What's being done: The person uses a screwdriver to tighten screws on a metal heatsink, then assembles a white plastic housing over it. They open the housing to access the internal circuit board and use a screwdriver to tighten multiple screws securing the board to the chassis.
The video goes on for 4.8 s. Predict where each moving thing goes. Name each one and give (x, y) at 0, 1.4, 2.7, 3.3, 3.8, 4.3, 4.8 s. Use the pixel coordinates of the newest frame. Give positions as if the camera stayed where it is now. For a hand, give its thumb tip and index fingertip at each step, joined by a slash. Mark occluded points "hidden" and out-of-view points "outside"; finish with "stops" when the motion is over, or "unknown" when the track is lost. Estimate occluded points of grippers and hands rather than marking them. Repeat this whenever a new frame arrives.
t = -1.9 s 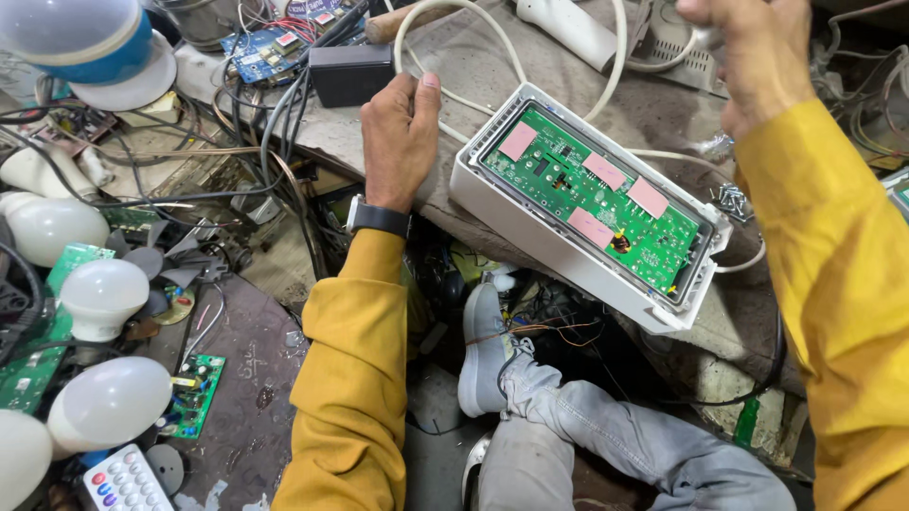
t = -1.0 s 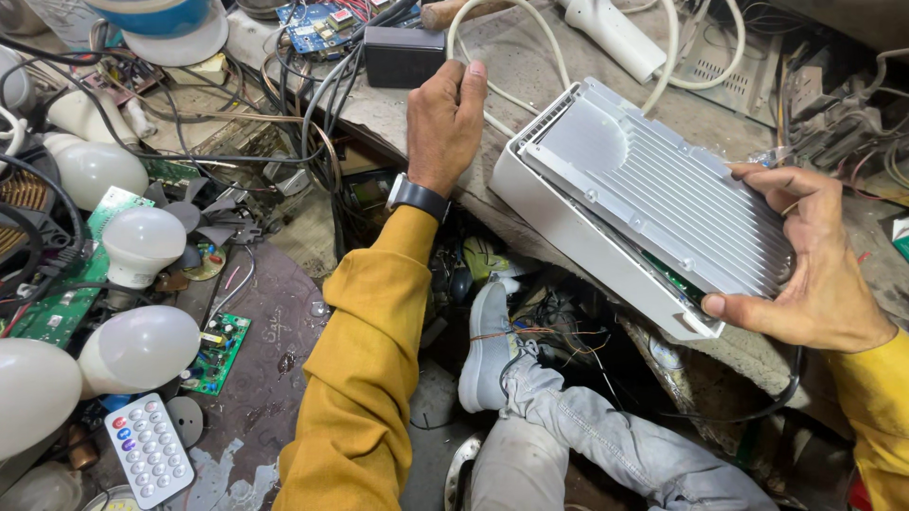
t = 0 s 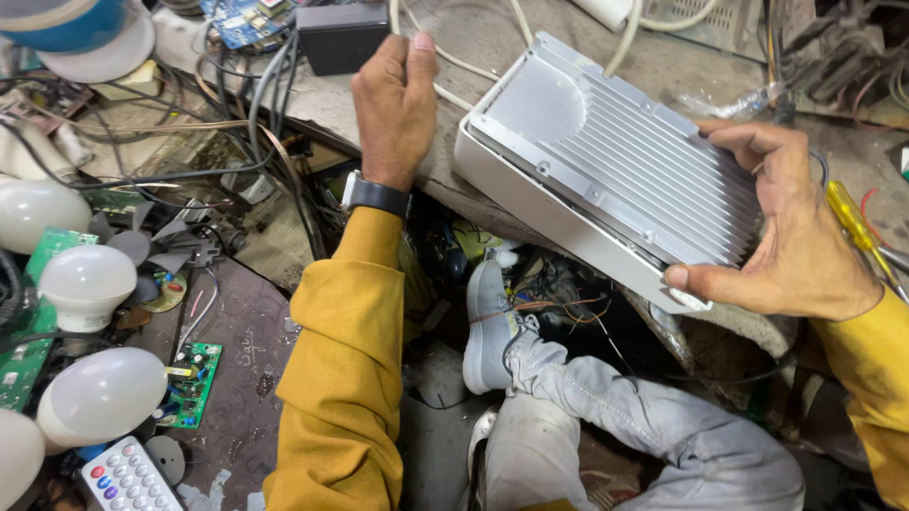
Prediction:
white plastic housing with green circuit board: (571, 216) (603, 172) (623, 198) (629, 206) (624, 207) (597, 165) (568, 167)
finned silver heatsink cover: (618, 168) (746, 124) hidden hidden hidden (650, 40) (650, 40)
left hand: (424, 36)/(428, 81) (429, 60)/(437, 95) (483, 121)/(491, 116) (466, 130)/(468, 116) (476, 133)/(488, 117) (455, 128)/(469, 98) (448, 139)/(457, 107)
right hand: (675, 279)/(730, 138) (749, 195)/(784, 98) (706, 253)/(728, 178) (676, 338)/(676, 331) (656, 330)/(661, 328) (658, 316)/(676, 288) (792, 208)/(793, 195)

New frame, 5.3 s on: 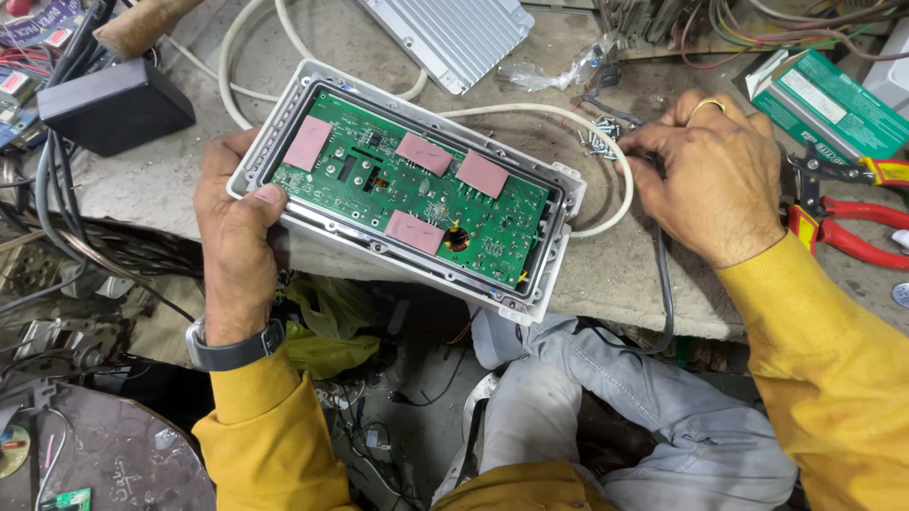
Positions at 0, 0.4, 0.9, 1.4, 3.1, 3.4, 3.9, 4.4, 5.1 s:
green-handled screwdriver: outside outside outside outside outside outside hidden hidden (593, 339)
small silver screw: hidden hidden (589, 258) (518, 297) hidden hidden hidden hidden hidden
right hand: (626, 171)/(629, 153) (641, 151)/(647, 141) (618, 254)/(626, 235) (586, 326)/(544, 300) (659, 270)/(671, 241) (885, 210)/outside unknown

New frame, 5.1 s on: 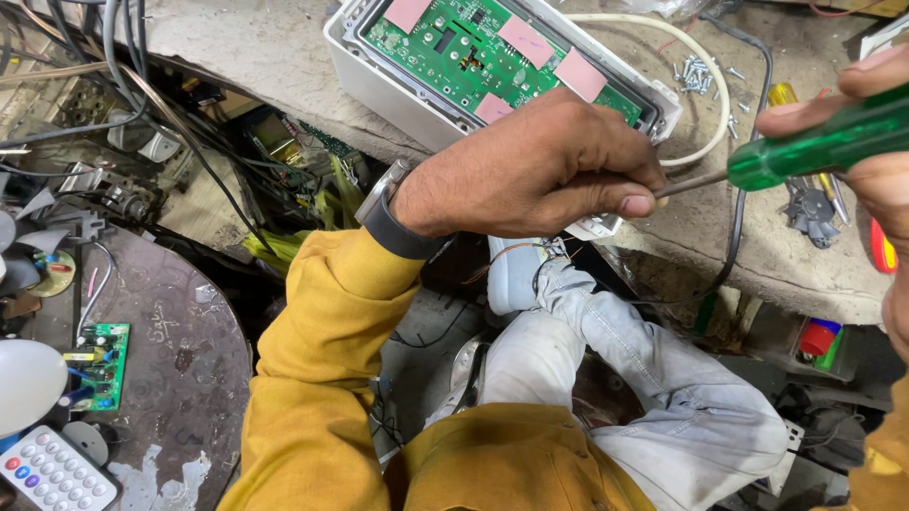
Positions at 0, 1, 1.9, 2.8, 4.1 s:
green-handled screwdriver: (767, 162) (762, 166) (770, 177) (743, 155) (814, 125)
left hand: (653, 217)/(663, 192) (652, 212)/(670, 189) (662, 227)/(664, 197) (643, 223)/(660, 186) (654, 202)/(664, 172)
right hand: (818, 136)/(832, 109) (799, 183)/(827, 106) (761, 196)/(843, 72) (728, 156)/(751, 101) (730, 108)/(725, 37)

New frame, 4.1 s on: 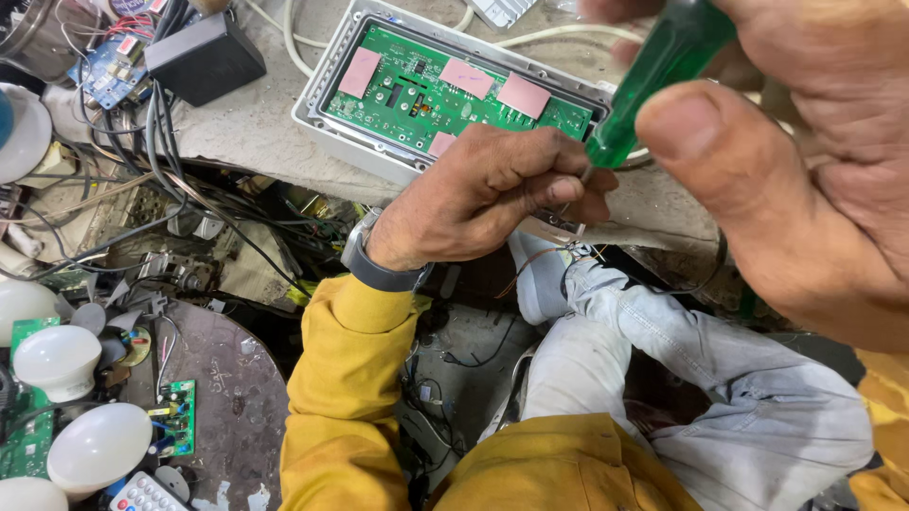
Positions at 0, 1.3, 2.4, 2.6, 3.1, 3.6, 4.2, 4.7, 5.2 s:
white plastic housing with green circuit board: (452, 106) (452, 106) (452, 106) (452, 106) (452, 106) (452, 106) (452, 106) (485, 117) (477, 148)
green-handled screwdriver: (614, 139) (631, 106) (602, 129) (622, 121) outside hidden hidden hidden hidden
left hand: (586, 207)/(595, 176) (567, 210)/(564, 175) (557, 198)/(569, 177) (532, 198)/(565, 182) (579, 222)/(586, 146) (433, 149)/(402, 101) (291, 38)/(273, 11) (359, 35)/(395, 53) (350, 143)/(379, 96)
right hand: (614, 114)/(594, 53) (605, 135)/(593, 40) unknown

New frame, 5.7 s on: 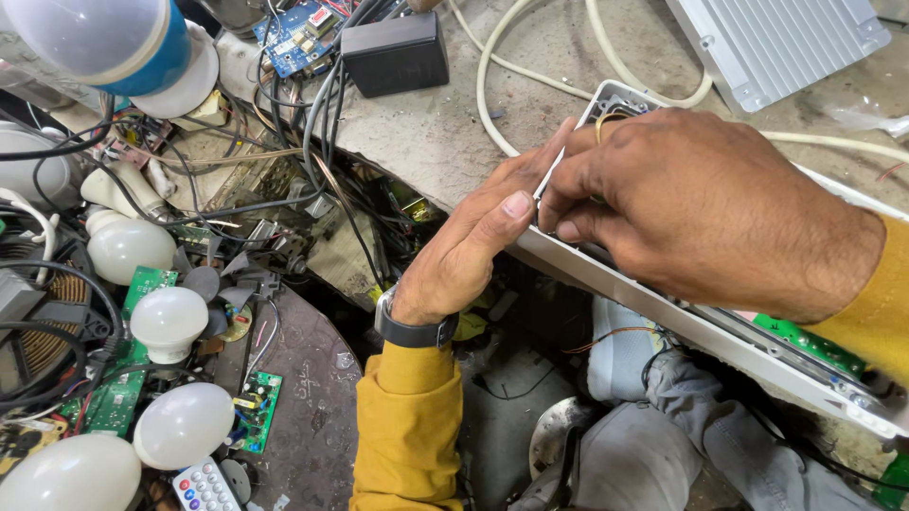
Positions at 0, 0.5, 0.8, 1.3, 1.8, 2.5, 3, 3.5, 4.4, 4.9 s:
white plastic housing with green circuit board: (717, 277) (736, 285) (762, 274) (740, 275) (734, 277) (699, 308) stops
green-handled screwdriver: hidden (624, 132) (703, 100) (680, 113) (643, 80) (589, 95) (552, 133) (592, 113) (572, 124) (592, 127)
small silver screw: (547, 231) (537, 214) hidden hidden hidden hidden hidden hidden hidden hidden
left hand: (523, 201)/(565, 151) (513, 198)/(561, 147) (536, 215)/(573, 152) (542, 219)/(567, 151) (532, 217)/(562, 142) (551, 187)/(563, 106) (561, 232)/(563, 210) (574, 233)/(564, 204) (572, 194)/(569, 180) (579, 203)/(586, 165)
right hand: (564, 230)/(557, 207) (560, 183)/(594, 128) (675, 85)/(686, 80) (687, 14)/(675, 76) (649, 26)/(651, 60) (584, 61)/(591, 76) (539, 90)/(558, 104) (617, 72)/(602, 60) (624, 45)/(613, 64) (608, 24)/(605, 35)

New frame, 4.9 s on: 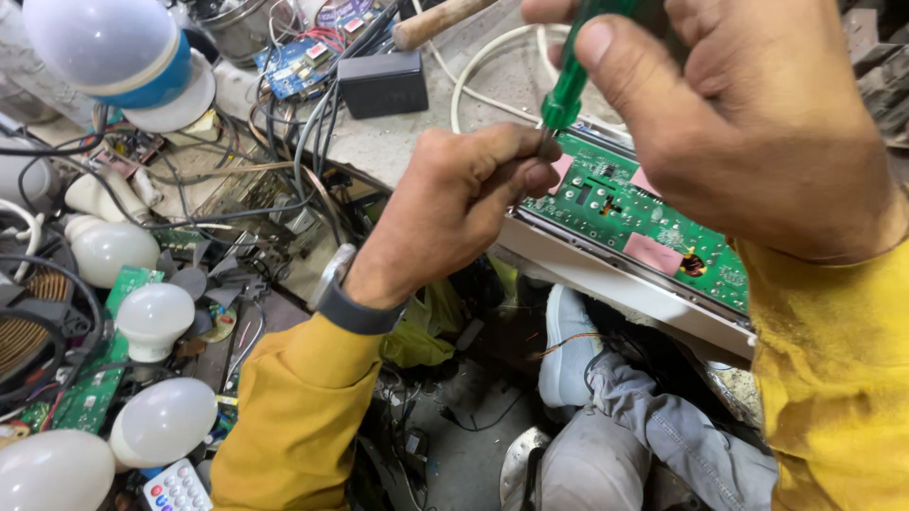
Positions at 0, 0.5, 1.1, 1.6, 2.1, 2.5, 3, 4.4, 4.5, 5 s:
white plastic housing with green circuit board: (639, 227) (639, 227) (639, 227) (639, 227) (639, 227) (639, 227) (639, 227) (617, 225) stops
green-handled screwdriver: (562, 106) (537, 67) (528, 106) (540, 83) (532, 96) (516, 118) (507, 117) hidden hidden outside
left hand: (552, 171)/(556, 144) (528, 182)/(529, 173) (532, 180)/(535, 162) (531, 189)/(538, 158) (541, 179)/(534, 150) (544, 169)/(509, 151) (540, 167)/(508, 166) (507, 195)/(508, 141) (502, 200)/(502, 143) (517, 215)/(516, 139)
right hand: (574, 32)/(571, 42) (525, 55)/outside (504, 63)/(524, 42) (531, 50)/(520, 16) (554, 52)/(535, 33) (545, 68)/(515, 40) (527, 65)/(478, 34) (827, 212)/(836, 199) (834, 237)/(840, 221) (836, 278)/(817, 251)

